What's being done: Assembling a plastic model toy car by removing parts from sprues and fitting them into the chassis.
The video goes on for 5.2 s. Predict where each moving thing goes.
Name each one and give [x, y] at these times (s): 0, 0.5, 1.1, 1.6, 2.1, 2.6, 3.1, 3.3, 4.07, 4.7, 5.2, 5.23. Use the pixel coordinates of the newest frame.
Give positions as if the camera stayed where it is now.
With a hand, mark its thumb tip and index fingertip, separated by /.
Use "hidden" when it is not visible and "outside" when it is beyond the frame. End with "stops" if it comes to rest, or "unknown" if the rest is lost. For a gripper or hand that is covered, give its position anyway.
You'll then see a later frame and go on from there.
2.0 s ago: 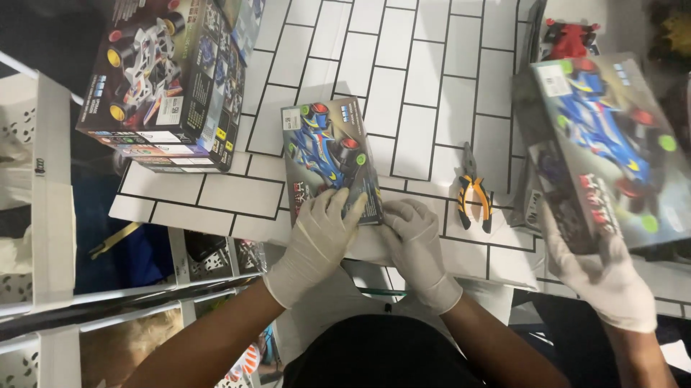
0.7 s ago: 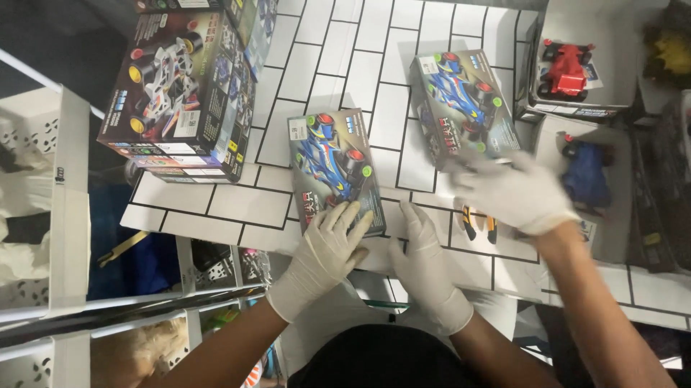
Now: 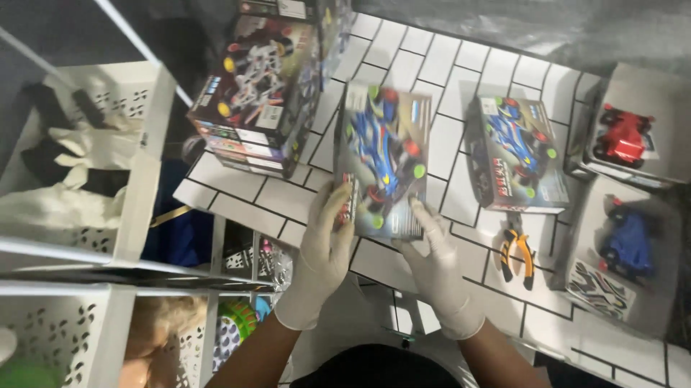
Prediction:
toy car kit box with blue racer artwork: [384, 162] [244, 58] [224, 121] stops
toy car kit box with blue racer artwork: [518, 153] [518, 153] [518, 153] [514, 142] [512, 141] [370, 71] [234, 40] [237, 38] [220, 60] stops
open cardboard box tray: [621, 253] [621, 253] [621, 253] [621, 253] [621, 253] [621, 253] [621, 253] [621, 253] [616, 249] [476, 208] [407, 233] [407, 233]
toy car with black chassis: [627, 239] [627, 239] [627, 239] [627, 239] [627, 239] [627, 239] [627, 239] [627, 239] [627, 239] [627, 239] [415, 223] [417, 224]
left hand: [352, 223]/[344, 186] [184, 91]/[177, 73] [366, 149]/[349, 106] [484, 214]/[474, 168] [481, 190]/[486, 158] [321, 126]/[316, 83] [164, 83]/[151, 51] [168, 79]/[149, 49] [524, 275]/[528, 265] [446, 252]/[447, 228] [435, 237]/[409, 194] [435, 239]/[409, 193]
right hand: [390, 240]/[409, 201] [271, 131]/[272, 86] [485, 132]/[513, 106] [519, 185]/[540, 174] [515, 188]/[538, 165] [396, 160]/[416, 116] [264, 120]/[261, 74] [265, 118]/[264, 68] [557, 301]/[577, 278] [448, 274]/[440, 270] [446, 261]/[441, 242] [448, 256]/[446, 244]

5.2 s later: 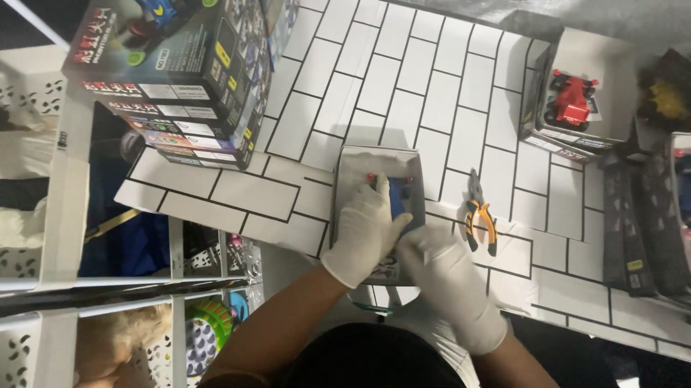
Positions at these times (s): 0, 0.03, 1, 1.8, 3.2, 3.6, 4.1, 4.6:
toy car with black chassis: [389, 202] [390, 202] [372, 213] [367, 214] [361, 200] [355, 189] [350, 191] [351, 185]
left hand: [409, 216]/[380, 174] [409, 218]/[380, 173] [391, 227]/[346, 171] [381, 224]/[352, 179] [389, 210]/[353, 172] [388, 197]/[365, 171] [385, 195]/[372, 179] [387, 183]/[372, 165]
right hand: [421, 239]/[414, 221] [422, 234]/[420, 223] [402, 188]/[404, 187] [402, 197]/[396, 188] [400, 196]/[400, 185] [390, 232]/[395, 231] [391, 232]/[391, 217] [370, 240]/[379, 239]

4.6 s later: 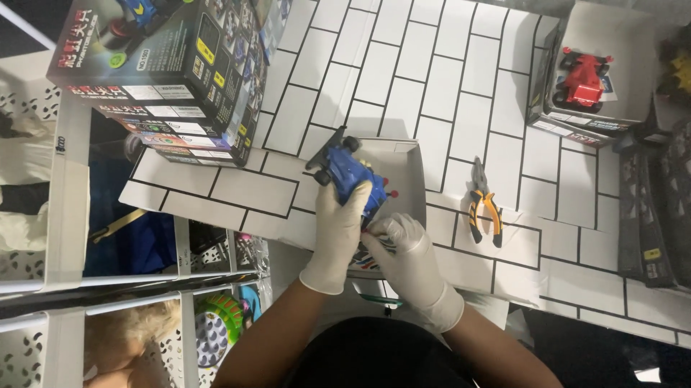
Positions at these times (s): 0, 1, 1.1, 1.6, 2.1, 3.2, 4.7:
toy car with black chassis: [349, 179] [343, 179] [348, 182] [353, 186] [341, 185] [372, 221] [369, 204]
left hand: [377, 178]/[361, 160] [362, 179]/[346, 161] [366, 184]/[352, 166] [377, 190]/[363, 168] [351, 168]/[338, 163] [362, 192]/[366, 192] [407, 173]/[411, 157]
right hand: [365, 236]/[373, 234] [385, 232]/[389, 214] [386, 224]/[390, 211] [380, 218]/[388, 214] [391, 225]/[393, 207] [385, 197]/[385, 197] [411, 169]/[410, 158]

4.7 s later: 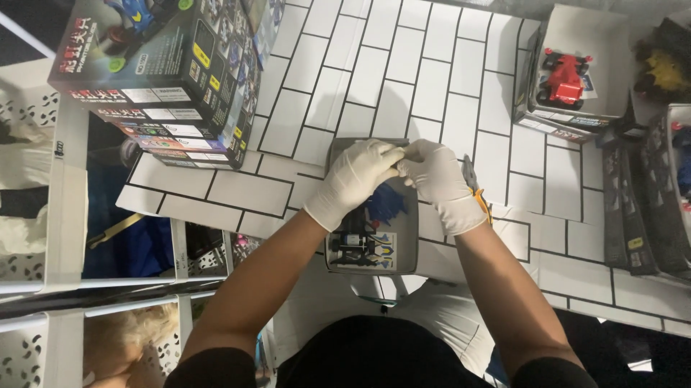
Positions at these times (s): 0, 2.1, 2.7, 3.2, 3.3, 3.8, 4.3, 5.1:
toy car with black chassis: [354, 237] [354, 237] [354, 237] [354, 237] [354, 237] [374, 192] [389, 190] [368, 216]
left hand: [399, 172]/[403, 157] [358, 190]/[354, 188] [393, 184]/[390, 157] [361, 168]/[363, 147] [349, 170]/[358, 142] [365, 205]/[352, 180] [377, 191]/[393, 161] [361, 194]/[385, 182]
right hand: [402, 168]/[402, 158] [472, 170]/[462, 161] [382, 173]/[382, 159] [365, 158]/[361, 151] [364, 156]/[356, 149] [392, 204]/[399, 188] [396, 202]/[389, 168] [393, 228]/[406, 208]

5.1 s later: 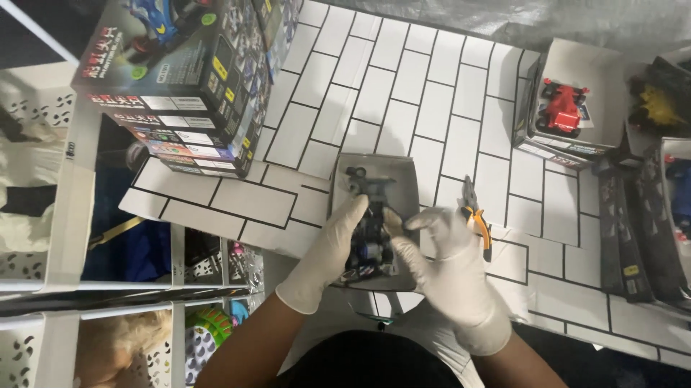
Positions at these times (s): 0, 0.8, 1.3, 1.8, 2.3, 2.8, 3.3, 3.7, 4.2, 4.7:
toy car with black chassis: [370, 228] [373, 256] [350, 229] [352, 226] [362, 230] [352, 219] [361, 228] [347, 208] [364, 207] [397, 227]
thin metal axle with wheel: hidden hidden hidden hidden hidden hidden hidden hidden [394, 235] [437, 217]
left hand: [366, 207]/[388, 196] [397, 245]/[402, 226] [359, 235]/[366, 219] [367, 227]/[364, 204] [372, 231]/[382, 215] [366, 217]/[348, 196] [363, 232]/[367, 200] [348, 215]/[357, 185] [379, 230]/[358, 208] [364, 239]/[371, 220]
right hand: [395, 242]/[408, 223] [380, 224]/[370, 216] [396, 195]/[381, 181] [384, 208]/[383, 204] [370, 220]/[375, 218] [394, 209]/[393, 197] [362, 225]/[360, 218] [375, 224]/[374, 215] [405, 232]/[405, 225] [445, 219]/[436, 216]

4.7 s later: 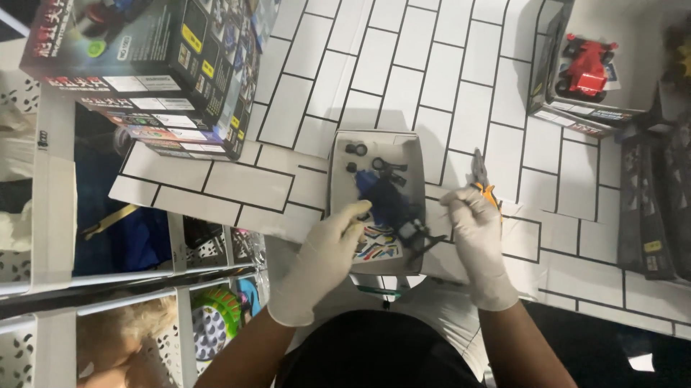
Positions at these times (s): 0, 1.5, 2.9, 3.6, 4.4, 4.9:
toy car with black chassis: [399, 216] [377, 199] [365, 227] stops
thin metal axle with wheel: [443, 202] [434, 215] [389, 160] [390, 160] [396, 167] [395, 160]
left hand: [364, 230]/[372, 208] [395, 257]/[399, 221] [394, 156]/[392, 160] [377, 178]/[379, 184] [399, 174]/[407, 149] [394, 183]/[399, 154]
right hand: [452, 204]/[442, 201] [439, 216]/[432, 213] [389, 164]/[390, 156] [424, 146]/[419, 133] [395, 175]/[394, 159] [394, 173]/[395, 161]

